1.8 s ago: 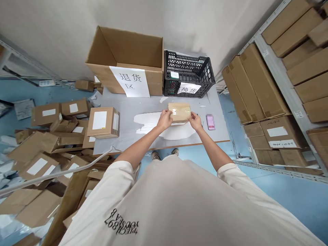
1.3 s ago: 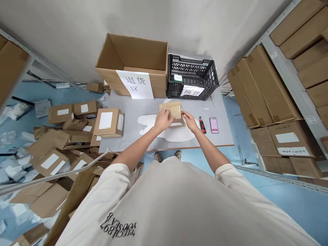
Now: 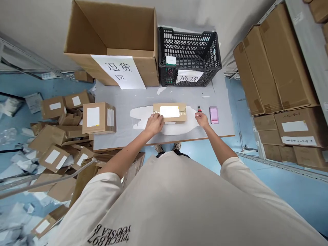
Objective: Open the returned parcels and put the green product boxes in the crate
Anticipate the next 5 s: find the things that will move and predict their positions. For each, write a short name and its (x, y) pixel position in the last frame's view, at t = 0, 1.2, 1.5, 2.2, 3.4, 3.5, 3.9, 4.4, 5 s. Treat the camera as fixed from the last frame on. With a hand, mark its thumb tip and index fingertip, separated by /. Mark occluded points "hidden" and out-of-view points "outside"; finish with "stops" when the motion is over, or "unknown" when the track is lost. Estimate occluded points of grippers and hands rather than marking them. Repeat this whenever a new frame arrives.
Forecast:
red and black utility knife: (200, 113) (174, 112) (168, 112) (166, 112) (179, 111) (184, 111) (196, 111) (200, 113) (197, 112)
left hand: (161, 124)/(164, 119) (161, 130)/(165, 121) (160, 129)/(166, 121) (160, 128)/(165, 121) (159, 126)/(163, 120) (159, 126)/(163, 119) (161, 127)/(163, 119) (174, 122)/(176, 113) (173, 122)/(175, 113)
right hand: (195, 116)/(194, 115) (176, 113)/(175, 111) (168, 114)/(167, 113) (167, 112)/(167, 112) (181, 112)/(181, 113) (185, 112)/(185, 112) (197, 112)/(196, 114) (201, 113)/(200, 116) (197, 114)/(197, 115)

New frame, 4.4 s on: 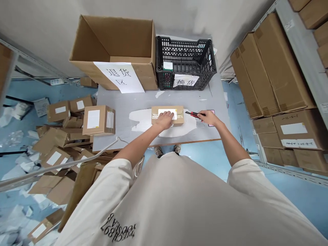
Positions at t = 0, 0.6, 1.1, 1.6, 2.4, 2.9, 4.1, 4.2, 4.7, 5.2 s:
red and black utility knife: (196, 115) (193, 114) (190, 112) (196, 121) (194, 125) (194, 118) (196, 115) (200, 113) (179, 107) (179, 115)
left hand: (170, 124)/(173, 116) (171, 125)/(172, 115) (171, 125)/(173, 116) (170, 125)/(172, 116) (171, 125)/(174, 116) (170, 115)/(173, 107) (169, 118)/(172, 108) (170, 118)/(172, 108) (167, 125)/(168, 118) (160, 119)/(160, 117)
right hand: (197, 115)/(197, 118) (193, 116)/(193, 117) (192, 113)/(191, 114) (190, 122)/(194, 123) (189, 125)/(192, 126) (194, 119)/(191, 118) (196, 117)/(195, 112) (199, 115)/(199, 110) (178, 110)/(177, 106) (178, 118)/(178, 115)

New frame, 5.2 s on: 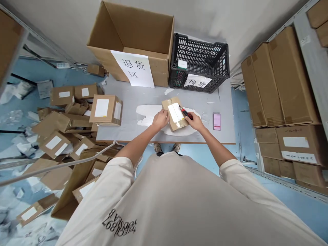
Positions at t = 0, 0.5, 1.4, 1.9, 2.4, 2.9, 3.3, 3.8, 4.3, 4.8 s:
small cardboard parcel with white label: (175, 113) (173, 112) (163, 116) stops
red and black utility knife: (187, 114) (190, 113) (187, 119) (187, 116) (191, 123) (189, 122) (189, 123) (187, 122) (188, 121) (201, 111)
left hand: (168, 116)/(168, 114) (180, 117)/(174, 105) (171, 126)/(174, 117) (170, 126)/(174, 118) (171, 125)/(175, 116) (170, 115)/(173, 109) stops
right hand: (185, 117)/(185, 114) (187, 115)/(188, 114) (186, 119)/(188, 123) (187, 117)/(187, 117) (186, 123)/(189, 125) (189, 125)/(187, 120) (189, 125)/(187, 120) (187, 124)/(185, 119) (187, 123)/(186, 118) (198, 115)/(199, 110)

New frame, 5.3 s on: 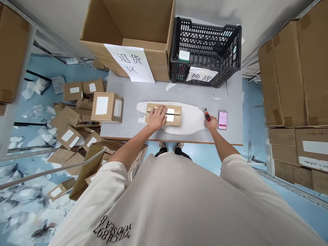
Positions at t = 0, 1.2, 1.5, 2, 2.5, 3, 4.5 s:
small cardboard parcel with white label: (164, 115) (169, 113) (169, 113) (169, 116) (165, 118) (171, 117) (168, 118)
left hand: (166, 117)/(167, 109) (156, 120)/(157, 114) (156, 119)/(157, 115) (161, 130)/(169, 119) (157, 129)/(154, 108) (159, 128)/(159, 102) (159, 130)/(159, 104)
right hand: (206, 120)/(208, 118) (184, 104)/(186, 96) (180, 107)/(179, 102) (176, 114)/(175, 104) (176, 116)/(176, 104) (192, 114)/(194, 102) (168, 122)/(164, 116)

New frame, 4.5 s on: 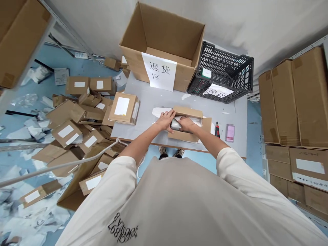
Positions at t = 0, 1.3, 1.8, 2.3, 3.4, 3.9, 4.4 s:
green product box: hidden (175, 124) (180, 122) (189, 114) (235, 100) (225, 116) (219, 123)
white packing paper: (178, 123) (194, 124) (196, 127) (196, 127) (196, 127) (196, 127) (201, 127)
left hand: (175, 136)/(177, 112) (175, 136)/(177, 112) (175, 136)/(177, 112) (174, 134)/(176, 112) (169, 127)/(175, 111) (171, 118)/(175, 109) (183, 115)/(183, 107)
right hand: (181, 129)/(178, 123) (177, 129)/(178, 123) (183, 128)/(182, 118) (190, 122)/(191, 108) (245, 100)/(248, 94) (222, 117)/(231, 111) (213, 126)/(220, 116)

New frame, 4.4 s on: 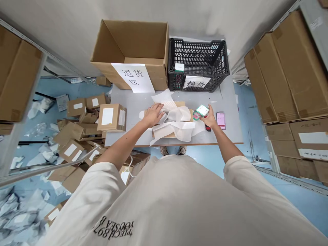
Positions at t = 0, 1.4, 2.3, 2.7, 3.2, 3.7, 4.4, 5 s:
small cardboard parcel with white label: (172, 122) (171, 119) (171, 119) (170, 119) (171, 117) (169, 115) (144, 103) (141, 102)
white packing paper: (173, 120) (163, 120) (161, 121) stops
left hand: (164, 112)/(164, 105) (162, 114)/(163, 110) (158, 119)/(159, 114) (154, 119)/(151, 108) (163, 132)/(166, 117) (162, 126)/(164, 124) (146, 121)/(148, 109) (169, 114)/(174, 106)
right hand: (198, 117)/(204, 105) (173, 115)/(166, 110) (167, 122)/(173, 123) (191, 116)/(194, 111) (181, 132)/(180, 119) (179, 121)/(181, 119) (154, 108)/(158, 106) (198, 108)/(201, 102)

